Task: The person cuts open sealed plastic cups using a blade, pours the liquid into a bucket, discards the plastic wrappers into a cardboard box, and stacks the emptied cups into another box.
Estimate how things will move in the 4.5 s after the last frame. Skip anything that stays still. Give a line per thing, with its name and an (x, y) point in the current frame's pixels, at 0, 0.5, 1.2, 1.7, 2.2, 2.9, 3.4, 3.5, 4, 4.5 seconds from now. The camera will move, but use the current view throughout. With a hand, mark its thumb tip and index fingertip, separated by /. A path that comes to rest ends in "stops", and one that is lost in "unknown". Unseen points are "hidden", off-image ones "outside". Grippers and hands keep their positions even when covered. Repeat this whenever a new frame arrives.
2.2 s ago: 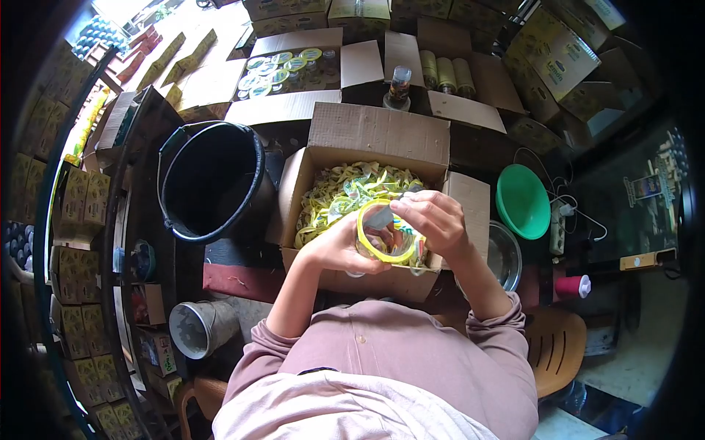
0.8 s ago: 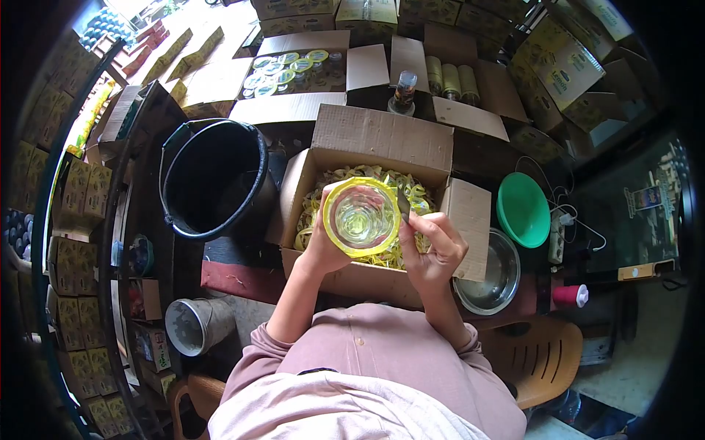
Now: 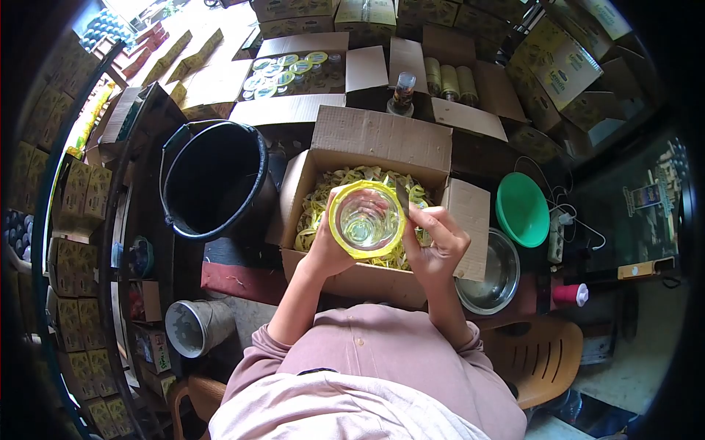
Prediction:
clear plastic cup with yellow rim: (366, 220) (376, 230) (378, 247) (370, 257) (366, 266) (370, 243) (382, 245) (381, 242) (387, 246) (385, 246)
small metal blade: (403, 199) (411, 202) (418, 217) (419, 257) (409, 261) (415, 238) (421, 227) stops
left hand: (389, 245)/(367, 193) (392, 261)/(381, 203) (392, 281)/(387, 217) (387, 288)/(371, 227) (388, 297)/(364, 235) (388, 271)/(370, 215) (392, 273)/(383, 221) (391, 269)/(381, 216) (405, 279)/(396, 220) (395, 276)/(399, 241)
right hand: (405, 216)/(407, 201) (413, 219)/(415, 208) (418, 241)/(422, 230) (416, 269)/(421, 260) (407, 277)/(412, 269) (412, 256)/(417, 246) (420, 244)/(426, 233) stops

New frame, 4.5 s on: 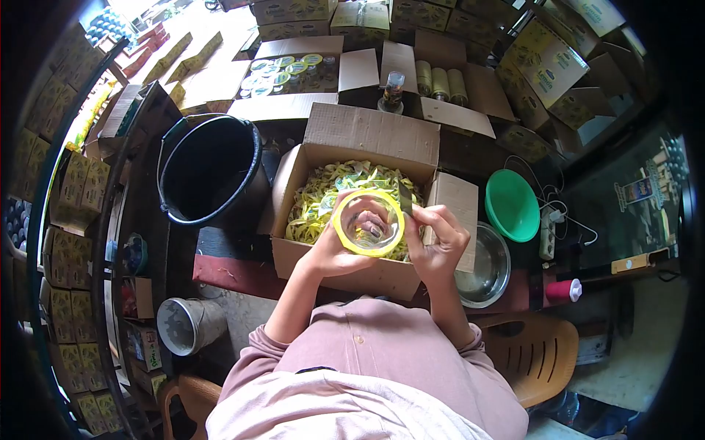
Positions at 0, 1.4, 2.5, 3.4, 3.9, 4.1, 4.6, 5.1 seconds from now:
left hand: (379, 253)/(382, 218) (384, 242)/(361, 187) (383, 249)/(368, 194) (383, 260)/(379, 205) (380, 254)/(377, 200) (383, 263)/(382, 205) (378, 236)/(374, 188) (386, 248)/(381, 202)

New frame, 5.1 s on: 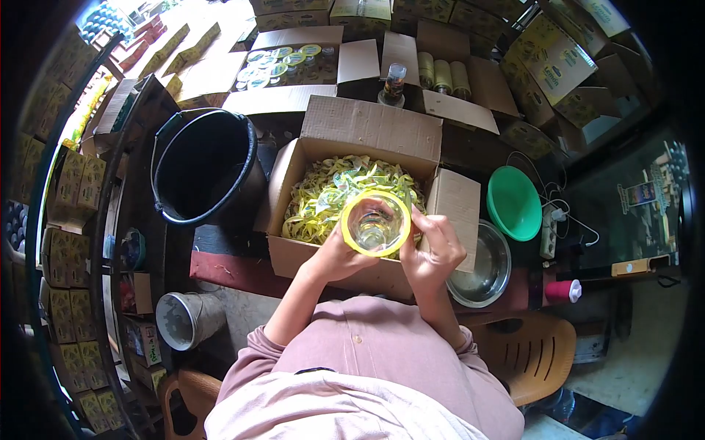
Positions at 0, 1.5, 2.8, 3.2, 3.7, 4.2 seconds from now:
clear plastic cup with yellow rim: (376, 224) (366, 227) (369, 208) (363, 212) (373, 224) (378, 232)
left hand: (385, 252)/(380, 204) (381, 256)/(376, 204) (387, 237)/(372, 185) (381, 241)/(368, 190) (386, 255)/(374, 198) (382, 262)/(383, 208)

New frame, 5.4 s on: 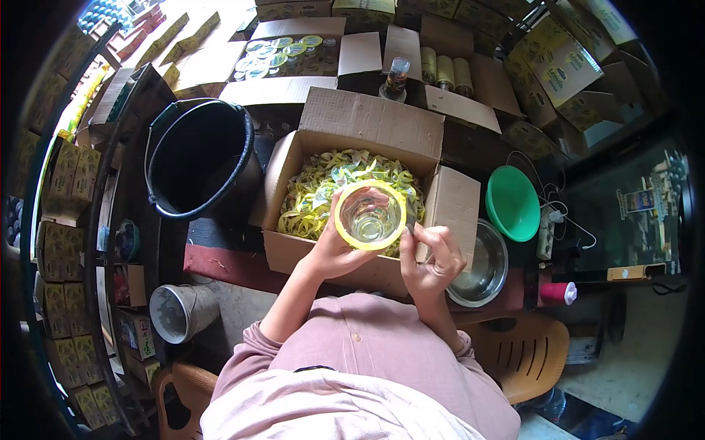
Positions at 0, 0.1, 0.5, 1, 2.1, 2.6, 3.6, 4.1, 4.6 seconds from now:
left hand: (385, 248)/(368, 185) (388, 251)/(370, 188) (383, 253)/(372, 197) (382, 255)/(371, 193) (385, 257)/(382, 204) (381, 252)/(368, 188) (387, 256)/(382, 204) (380, 253)/(375, 200) (382, 259)/(380, 204)

